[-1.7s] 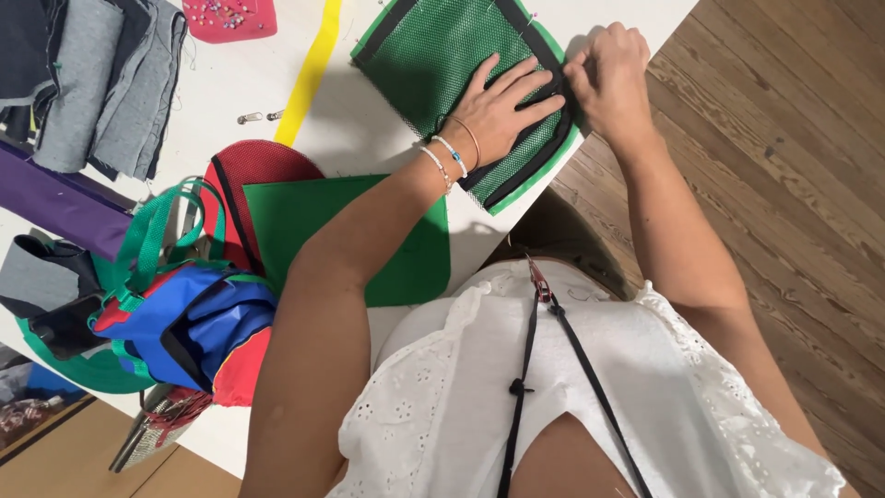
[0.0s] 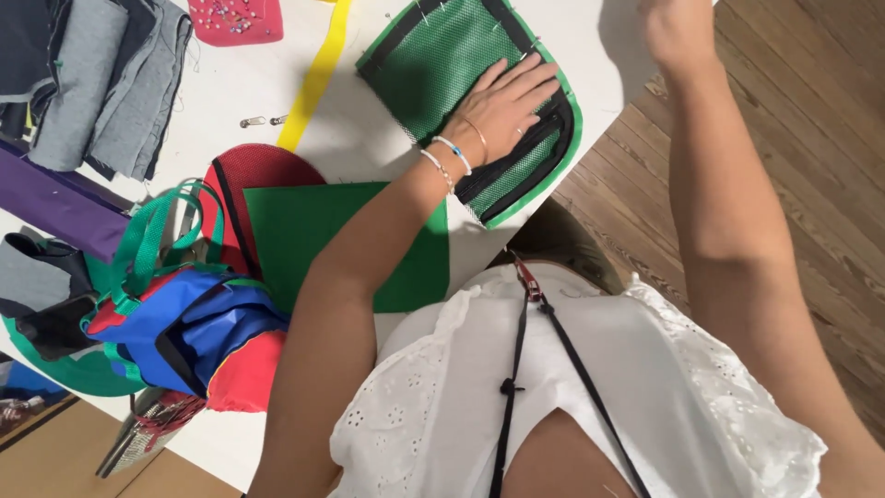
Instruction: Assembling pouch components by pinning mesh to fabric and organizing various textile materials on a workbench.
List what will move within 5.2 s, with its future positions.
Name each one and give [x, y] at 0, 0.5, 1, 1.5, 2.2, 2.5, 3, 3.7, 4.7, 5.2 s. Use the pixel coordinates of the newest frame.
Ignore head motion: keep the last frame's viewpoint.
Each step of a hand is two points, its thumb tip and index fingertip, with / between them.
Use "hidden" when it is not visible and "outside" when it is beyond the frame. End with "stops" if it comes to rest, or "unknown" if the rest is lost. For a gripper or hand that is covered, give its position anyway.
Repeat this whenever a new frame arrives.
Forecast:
sewing pin: hidden hidden [580, 88] [571, 93] [564, 71] [564, 71] [563, 70] [562, 69] hidden hidden
left hand: [532, 115]/[557, 84] [526, 117]/[555, 104] [532, 126]/[554, 101] [534, 124]/[555, 101] [533, 128]/[559, 99] [531, 131]/[558, 100] [531, 129]/[557, 100] [533, 129]/[558, 99] [531, 134]/[557, 106] [531, 132]/[557, 96]

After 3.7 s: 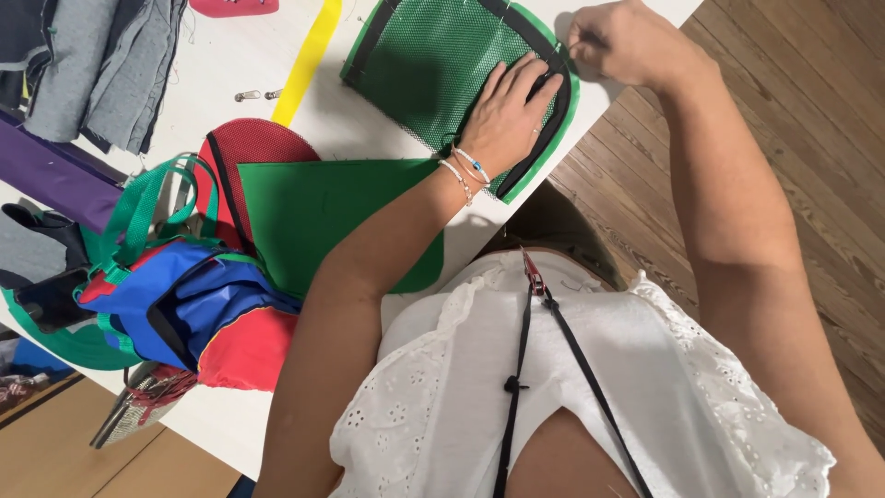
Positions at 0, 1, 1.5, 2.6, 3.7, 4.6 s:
right hand: [592, 50]/[579, 57] [569, 45]/[582, 47] [581, 66]/[593, 73] [573, 47]/[586, 55] [594, 59]/[566, 66] [586, 51]/[568, 63]

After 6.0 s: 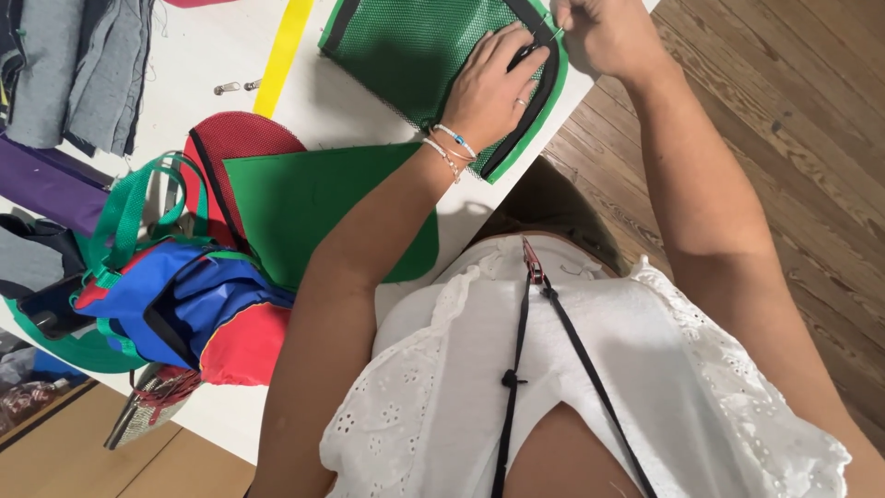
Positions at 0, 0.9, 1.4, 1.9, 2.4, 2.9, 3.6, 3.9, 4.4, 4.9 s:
sewing pin: [556, 35] [551, 39] [544, 24] [543, 25] [542, 25] [541, 26] [547, 39] [533, 60] stops
left hand: [526, 78]/[543, 53] [525, 80]/[543, 54] [523, 81]/[543, 58] [522, 83]/[544, 62] [523, 86]/[544, 61] [520, 84]/[550, 55] [518, 90]/[554, 51] [486, 78]/[507, 54] [498, 108]/[507, 77] [281, 31]/[285, 5]

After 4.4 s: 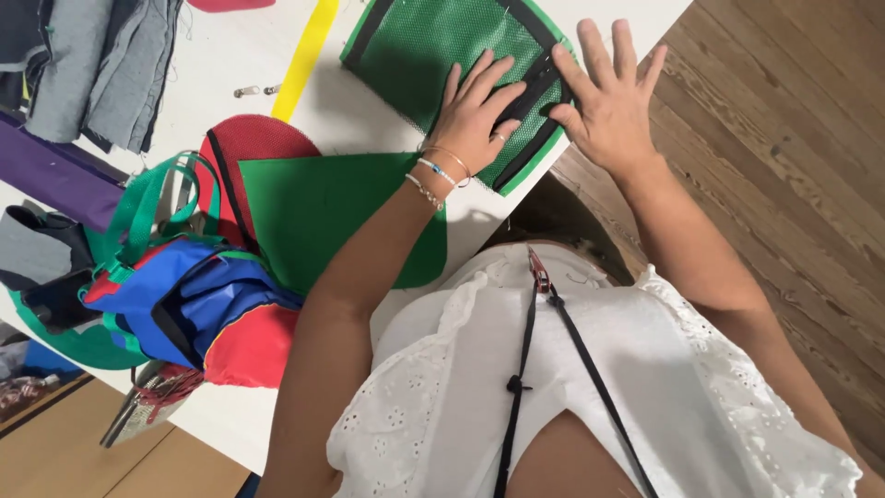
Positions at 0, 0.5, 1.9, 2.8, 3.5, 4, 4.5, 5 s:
green mesh pouch panel with black trim: [463, 76] [463, 76] [463, 76] [476, 98] stops
sewing pin: hidden hidden [572, 175] [600, 118] hidden hidden [595, 79] [596, 78]
left hand: [512, 117]/[523, 88] [305, 34]/[311, 9] [569, 178]/[567, 169] [543, 128]/[567, 85] [547, 126]/[578, 77] [550, 128]/[575, 83] [549, 127]/[574, 80] [547, 128]/[567, 86]
right hand: [551, 113]/[557, 44] [624, 108]/[648, 52] [563, 182]/[573, 173] [610, 116]/[612, 124] [578, 129]/[587, 136] [586, 124]/[589, 128] [602, 83]/[604, 82] [603, 84]/[604, 85]

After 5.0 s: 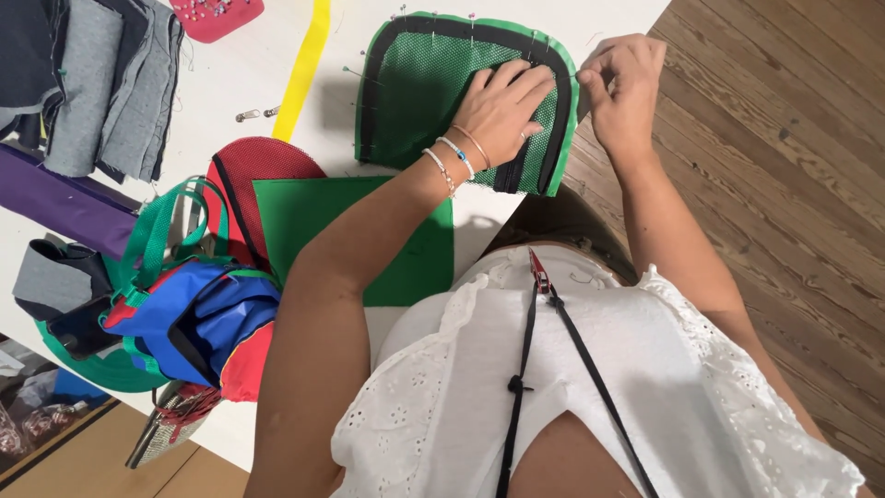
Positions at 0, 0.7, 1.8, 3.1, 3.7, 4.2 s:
sewing pin: [577, 73] hidden hidden [568, 56] [556, 38] [554, 35]
right hand: [582, 79]/[587, 80] [584, 55]/[587, 61] [571, 51]/[583, 64] [599, 41]/[577, 62] [596, 48]/[564, 52] [598, 48]/[567, 54]

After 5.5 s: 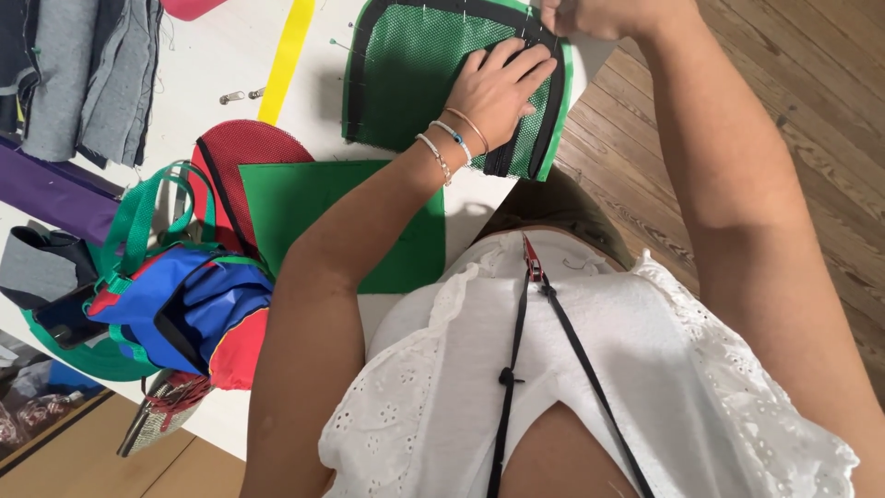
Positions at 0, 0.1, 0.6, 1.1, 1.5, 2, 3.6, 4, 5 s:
green mesh pouch panel with black trim: [455, 82] [454, 82] [455, 84] [454, 85] [453, 84] [454, 84] [454, 79] [444, 73] [443, 67]
left hand: [524, 103]/[552, 62] [525, 104]/[552, 62] [525, 105]/[551, 63] [524, 105]/[551, 63] [524, 106]/[550, 65] [520, 104]/[550, 65] [521, 102]/[550, 65] [504, 103]/[541, 77] [528, 103]/[539, 83]
right hand: [565, 22]/[553, 37] [565, 22]/[554, 38] [584, 32]/[578, 36] [572, 46]/[580, 50] [582, 37]/[589, 42] [583, 42]/[586, 49] unknown

